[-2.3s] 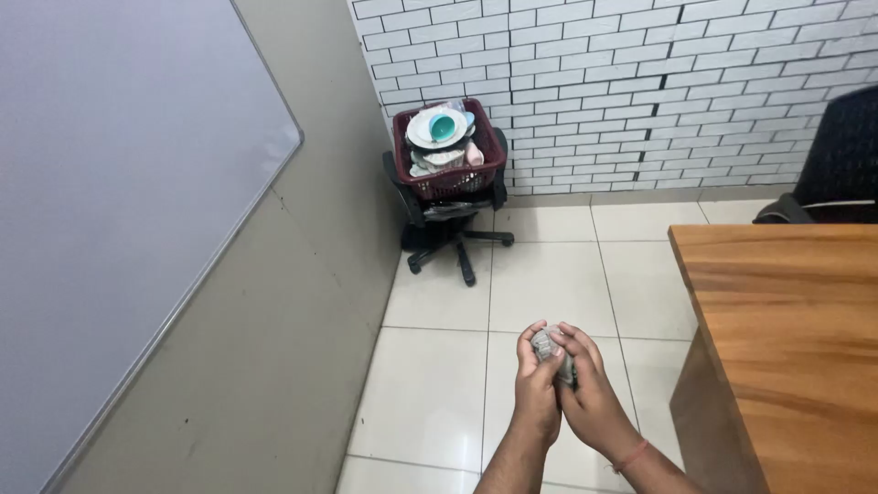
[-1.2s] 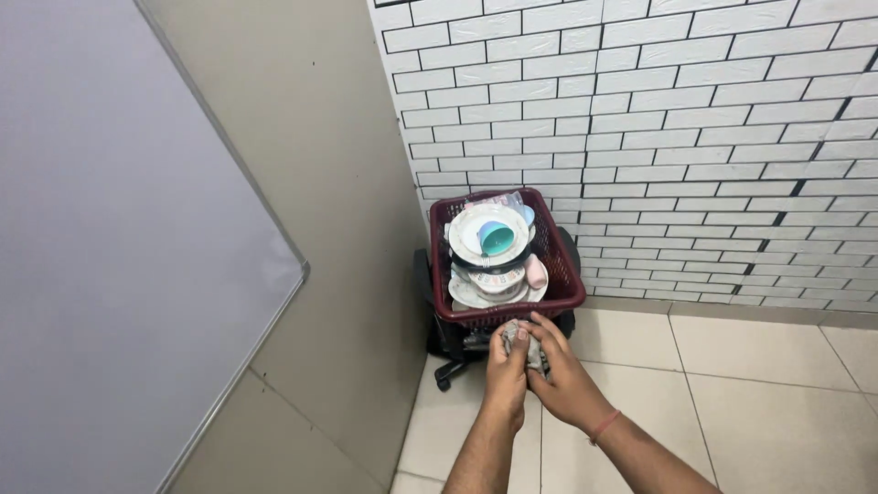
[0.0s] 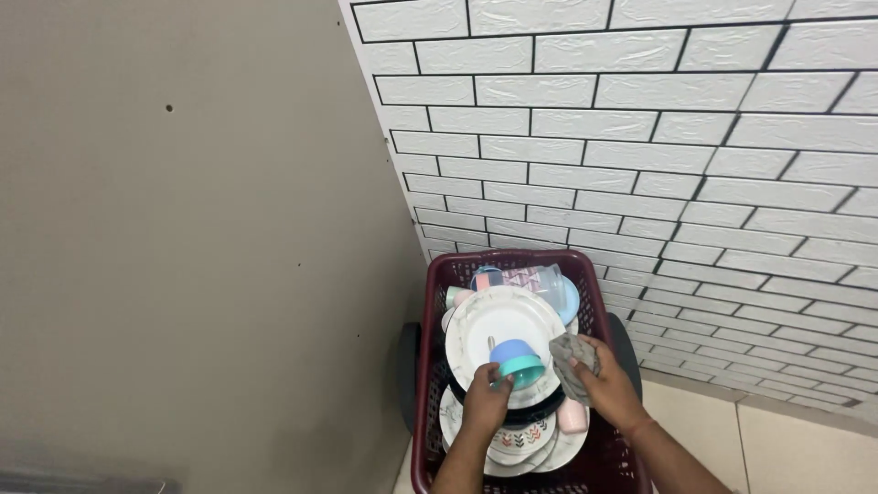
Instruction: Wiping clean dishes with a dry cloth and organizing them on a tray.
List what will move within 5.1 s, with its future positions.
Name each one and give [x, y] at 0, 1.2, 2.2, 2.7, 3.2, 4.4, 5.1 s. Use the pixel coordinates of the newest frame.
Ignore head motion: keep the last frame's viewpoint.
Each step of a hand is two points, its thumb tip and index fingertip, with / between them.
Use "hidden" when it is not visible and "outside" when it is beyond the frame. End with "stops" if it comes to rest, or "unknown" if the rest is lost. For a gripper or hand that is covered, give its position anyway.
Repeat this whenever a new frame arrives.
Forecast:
grey cloth: [571, 364] [561, 382] [559, 382] [559, 382] [556, 385] [562, 379] [649, 430]
white marble-pattern plate: [505, 339] [497, 359] [493, 355] [494, 356] [493, 364] [503, 366] [573, 405]
small white plate: [503, 343] [499, 362] [491, 362] [491, 365] [492, 373] [498, 379] [562, 412]
teal bowl: [520, 372] [509, 394] [513, 411] [515, 413] [515, 420] [531, 423] [599, 464]
blue bowl: [512, 354] [503, 370] [502, 382] [504, 385] [503, 393] [516, 402] [588, 439]
metal fork: [492, 350] [484, 392] [477, 391] [476, 391] [475, 396] [482, 401] [549, 439]
left hand: [510, 377]/[494, 365] [477, 356]/[429, 349] [447, 347]/[421, 335] [447, 352]/[421, 327] [443, 366]/[426, 335] [450, 379]/[451, 362] [514, 410]/[519, 394]
right hand: [573, 359]/[578, 340] [551, 359]/[552, 364] [547, 368]/[551, 366] [548, 377]/[549, 370] [545, 383]/[546, 379] [547, 378]/[550, 370] [638, 426]/[631, 415]

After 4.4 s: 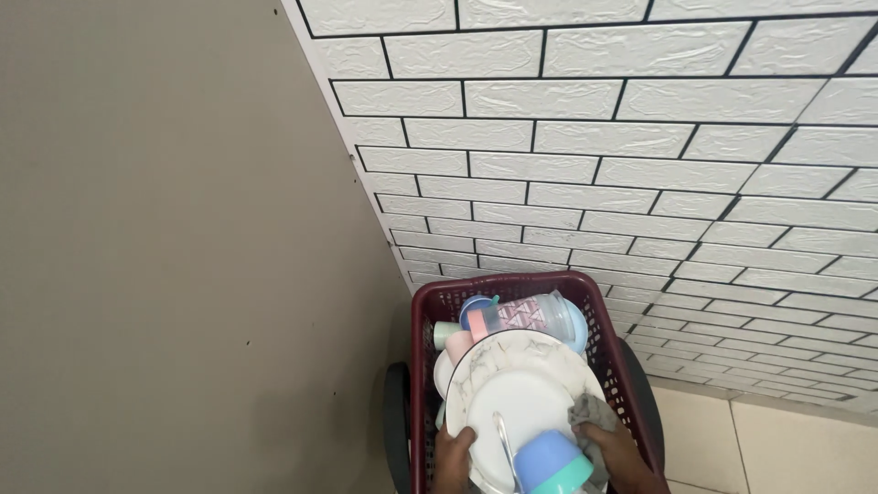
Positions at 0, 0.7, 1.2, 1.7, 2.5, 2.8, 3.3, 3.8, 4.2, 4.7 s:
grey cloth: [593, 425] [700, 488] outside outside hidden hidden hidden hidden hidden hidden
white marble-pattern plate: [527, 412] [611, 458] outside outside hidden hidden hidden hidden hidden hidden
small white plate: [521, 425] [602, 471] outside outside hidden hidden hidden hidden hidden hidden
teal bowl: [564, 478] outside outside outside hidden hidden hidden hidden hidden hidden
blue bowl: [547, 457] outside outside outside hidden hidden hidden hidden hidden hidden
metal fork: [508, 453] outside outside outside hidden hidden hidden hidden hidden hidden
left hand: [471, 431]/[469, 408] [545, 466]/[547, 444] outside outside unknown
right hand: [578, 426]/[578, 413] [689, 486]/[676, 468] outside outside unknown

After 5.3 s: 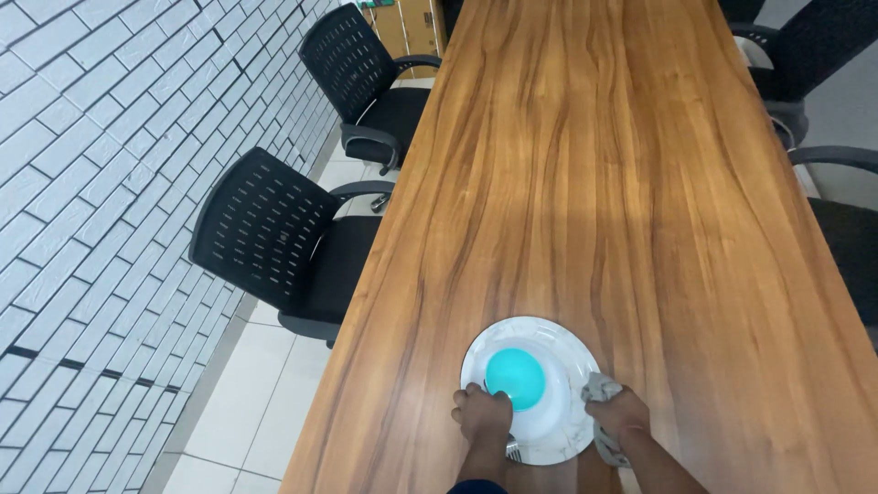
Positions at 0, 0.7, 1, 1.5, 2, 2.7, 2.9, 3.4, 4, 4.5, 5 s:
grey cloth: [602, 412] [621, 412] [622, 411] [635, 402] [716, 360] [570, 317] [470, 377] [424, 295] [383, 299] [326, 361] [433, 207]
white marble-pattern plate: [531, 390] [547, 390] [549, 395] [554, 393] [636, 329] [514, 326] [501, 330] [437, 361] [388, 357] [391, 327] [400, 301]
small white plate: [521, 388] [538, 388] [540, 391] [522, 387] [512, 400] [522, 400] stops
teal bowl: [514, 379] [524, 394] [528, 406] [505, 402] [500, 415] [509, 413] stops
metal fork: [510, 445] [521, 450] [520, 451] hidden hidden [479, 426] stops
left hand: [497, 397]/[475, 391] [508, 409]/[495, 408] [505, 411]/[497, 413] [487, 410]/[483, 410] [479, 420]/[475, 421] [484, 365]/[482, 342] [457, 364]/[468, 349] [373, 379]/[396, 366] [337, 388]/[356, 373] [342, 360]/[365, 351] [351, 331]/[363, 330]
right hand: [586, 407]/[602, 397] [604, 407]/[610, 401] [609, 405]/[612, 393] [621, 397]/[634, 391] [700, 355]/[716, 354] [553, 325]/[593, 304] [472, 397]/[473, 366] [422, 313]/[425, 286] [400, 310]/[387, 289] [338, 381]/[322, 363] [445, 226]/[438, 206]

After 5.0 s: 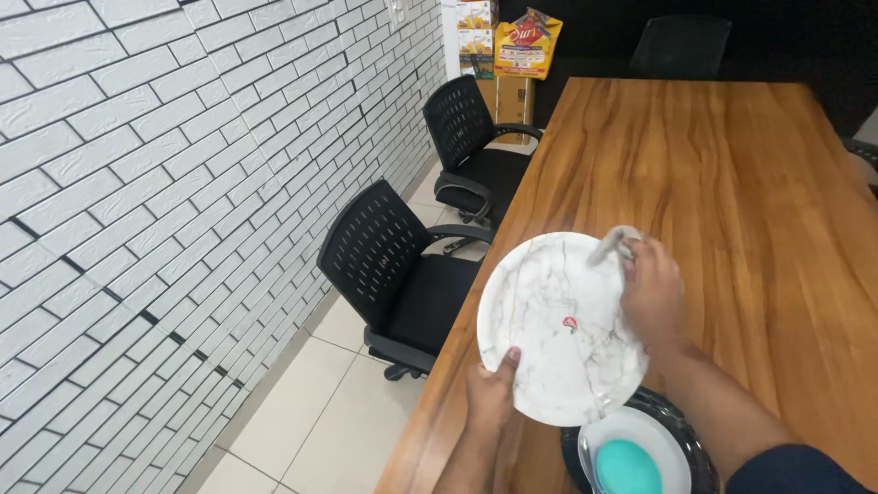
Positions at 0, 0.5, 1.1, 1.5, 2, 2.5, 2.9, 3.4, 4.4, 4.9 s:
grey cloth: [617, 247] [611, 305] [560, 242] [476, 315] [490, 234] [490, 293] [521, 303] [583, 339] [585, 353] [584, 338]
white marble-pattern plate: [564, 328] [521, 318] [506, 325] [460, 307] [503, 324] [465, 269] [487, 249] [518, 290] [524, 317] [526, 312]
left hand: [517, 347]/[519, 350] [472, 331]/[461, 340] [566, 341]/[578, 368] [506, 331]/[523, 348] [498, 303]/[518, 316] [474, 286]/[496, 292] [434, 267]/[439, 288] [457, 293]/[456, 296] [473, 325]/[474, 321] [477, 323]/[477, 317]
right hand: [625, 265]/[623, 247] [612, 294]/[601, 287] [556, 279]/[557, 256] [485, 359]/[476, 335] [485, 266]/[482, 240] [486, 306]/[494, 294] [527, 291]/[527, 278] [574, 310]/[584, 305] [572, 335]/[589, 330] [570, 333]/[595, 328]

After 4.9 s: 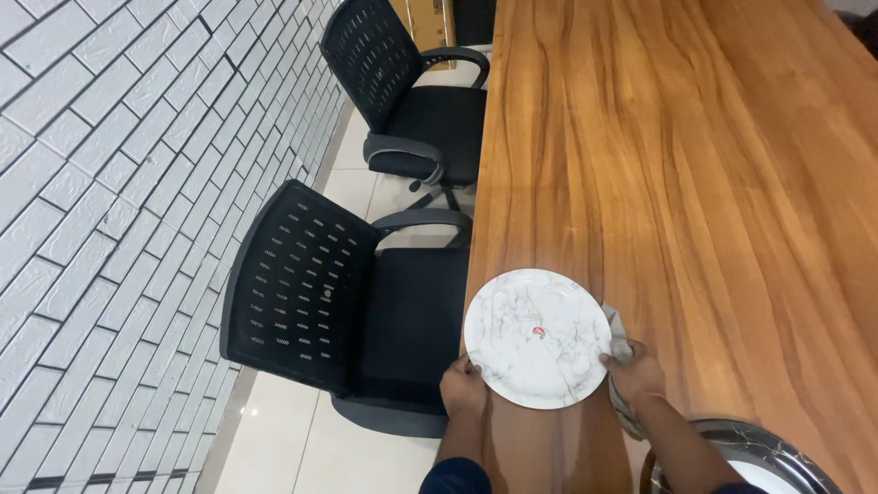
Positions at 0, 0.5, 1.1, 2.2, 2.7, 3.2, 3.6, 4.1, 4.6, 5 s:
grey cloth: [619, 360] [622, 358] [655, 368] outside outside outside [805, 463] outside outside outside
white marble-pattern plate: [538, 338] [539, 319] [535, 326] [531, 317] stops
left hand: [477, 367]/[474, 355] [495, 360]/[481, 342] [519, 369]/[494, 346] outside outside outside/[770, 457] outside/[768, 446] [759, 474]/[730, 434] [695, 440]/[682, 417] [710, 469]/[690, 429]
right hand: [601, 357]/[629, 341] [607, 349]/[619, 333] [641, 366]/[651, 349] outside outside outside outside outside outside/[863, 491] [769, 447]/[713, 432]

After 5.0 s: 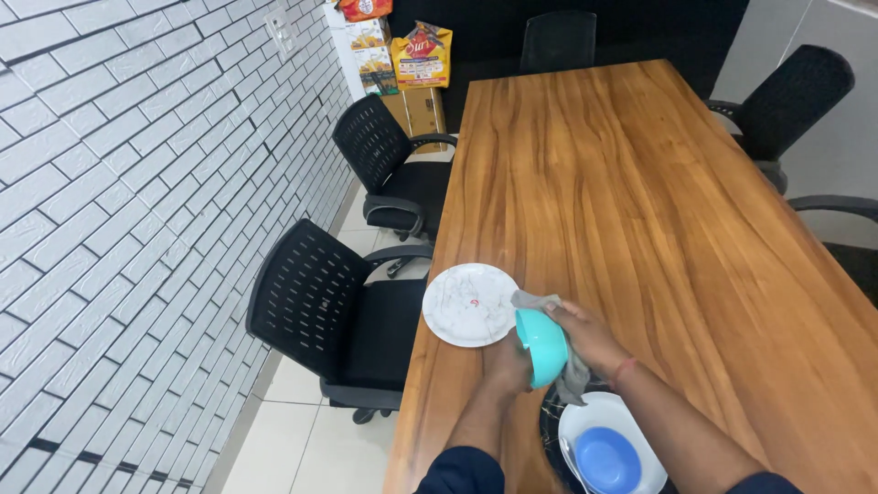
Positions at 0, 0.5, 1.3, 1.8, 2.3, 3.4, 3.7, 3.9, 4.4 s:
grey cloth: [564, 346] [524, 373] [509, 360] [497, 341] [493, 343] [494, 318] [498, 317] [501, 332] [564, 359]
teal bowl: [542, 346] [492, 325] [466, 326] [462, 312] [470, 306] [453, 280] stops
left hand: [539, 340]/[533, 323] [482, 311]/[467, 296] [445, 320]/[448, 325] [447, 324]/[445, 319] [461, 330]/[452, 314] [465, 309]/[458, 300] [493, 327]/[477, 313] [501, 343]/[466, 317] [564, 376]/[557, 352]
right hand: [548, 305]/[531, 310] [517, 320]/[498, 337] [490, 323]/[497, 328] [483, 314]/[487, 321] [488, 312]/[495, 321] [491, 292]/[498, 286] [497, 298]/[498, 303] [500, 313]/[490, 316] [562, 360]/[556, 347]

